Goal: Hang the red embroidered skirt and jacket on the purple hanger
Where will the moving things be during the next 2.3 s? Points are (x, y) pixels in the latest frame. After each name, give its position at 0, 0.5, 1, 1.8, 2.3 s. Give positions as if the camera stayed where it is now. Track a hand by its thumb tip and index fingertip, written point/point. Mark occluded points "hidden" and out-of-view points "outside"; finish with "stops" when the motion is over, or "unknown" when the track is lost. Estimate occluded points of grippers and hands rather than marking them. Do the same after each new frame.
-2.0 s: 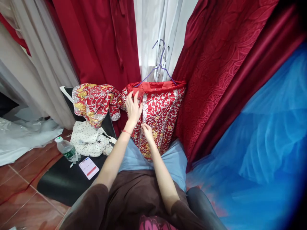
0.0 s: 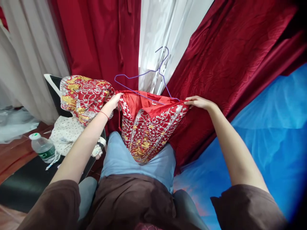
red embroidered skirt: (148, 127) (146, 132) (144, 132) (145, 134) (143, 120)
left hand: (123, 94)/(124, 95) (131, 96)/(130, 99) (123, 108)/(126, 109) (158, 111)/(156, 107) (141, 83)/(136, 76)
right hand: (181, 103)/(188, 105) (169, 130)/(177, 131) (158, 111)/(167, 113) (154, 95)/(157, 98) (149, 121)/(147, 121)

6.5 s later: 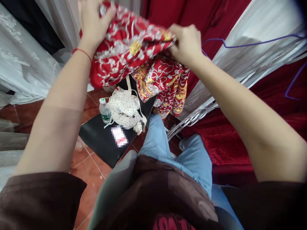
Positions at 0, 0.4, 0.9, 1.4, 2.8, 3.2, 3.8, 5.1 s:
red embroidered skirt: (127, 45) (140, 77) (142, 68) (140, 71) (160, 72) (187, 98) (223, 145) (228, 155)
left hand: (115, 27)/(106, 26) (154, 21)/(150, 12) (175, 52)/(173, 53) (175, 51)/(174, 52) unknown
right hand: (173, 44)/(168, 35) (164, 73)/(159, 61) (167, 79)/(162, 68) (167, 81)/(162, 71) (219, 48)/(209, 54) (216, 105)/(219, 96) (248, 149)/(243, 147) (276, 152)/(263, 145)

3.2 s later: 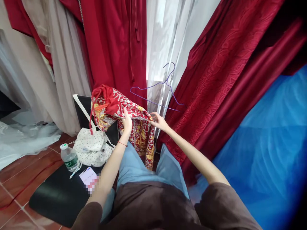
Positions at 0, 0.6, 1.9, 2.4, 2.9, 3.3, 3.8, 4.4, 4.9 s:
red embroidered skirt: (132, 121) (166, 143) (166, 148) (168, 151) (169, 150) (158, 136) (159, 131) (156, 122) (153, 119)
left hand: (129, 110)/(131, 108) (165, 134)/(165, 139) (145, 124)/(144, 122) unknown
right hand: (149, 120)/(150, 114) (175, 139)/(174, 139) (180, 135)/(177, 134) (184, 143)/(180, 141) (188, 143)/(184, 141) (185, 123)/(185, 123) (178, 121)/(180, 120) (171, 117)/(169, 120) (170, 119)/(169, 117)

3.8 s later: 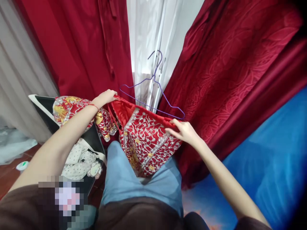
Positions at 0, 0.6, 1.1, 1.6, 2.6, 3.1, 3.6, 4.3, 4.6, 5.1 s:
red embroidered skirt: (146, 139) (142, 128) (139, 123) (131, 119) (129, 110) (135, 115) (136, 116) (144, 118) (145, 119) (146, 120)
left hand: (118, 98)/(116, 98) (126, 93)/(123, 92) (126, 86)/(123, 87) (121, 85)/(116, 84) (111, 69)/(107, 67) (130, 86)/(126, 85) (135, 85)/(130, 85) (134, 91)/(125, 90) stops
right hand: (167, 128)/(170, 126) (159, 124)/(156, 127) (159, 123)/(158, 120) (157, 121)/(155, 120) (157, 116)/(155, 119) (160, 118)/(158, 120) (158, 116)/(157, 117) (176, 127)/(173, 127) (186, 127)/(181, 125) (193, 129)/(186, 129)

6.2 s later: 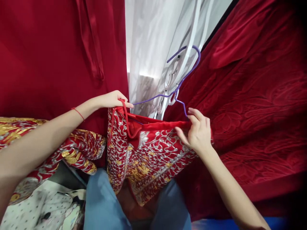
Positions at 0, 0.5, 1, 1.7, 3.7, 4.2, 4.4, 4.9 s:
red embroidered skirt: (149, 153) (143, 154) (144, 149) (164, 154) (176, 169) (175, 171) (170, 169) (161, 158)
left hand: (132, 108)/(118, 107) (135, 93)/(126, 104) (123, 102)/(129, 105) (124, 85)/(120, 93) unknown
right hand: (177, 126)/(181, 116) (153, 118)/(153, 111) (149, 109)/(143, 108) (149, 109)/(144, 111) (153, 113)/(143, 114) (151, 114)/(141, 114) (153, 117)/(143, 116) (125, 155)/(126, 159)

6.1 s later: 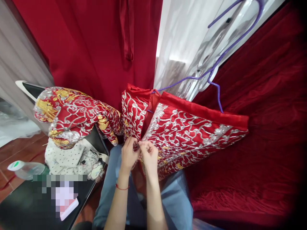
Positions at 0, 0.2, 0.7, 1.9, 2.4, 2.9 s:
red embroidered skirt: (173, 135) (172, 132) (172, 133) (166, 136) (167, 137) (167, 140)
left hand: (139, 145)/(138, 145) (139, 142)/(140, 142) (141, 143)/(143, 143) (123, 95)/(122, 91) (132, 86)/(135, 88) (136, 80)/(138, 93)
right hand: (140, 141)/(140, 145) (141, 140)/(140, 144) (147, 120)/(146, 124) (174, 114)/(171, 114) (237, 123)/(228, 121) (235, 125)/(226, 120)

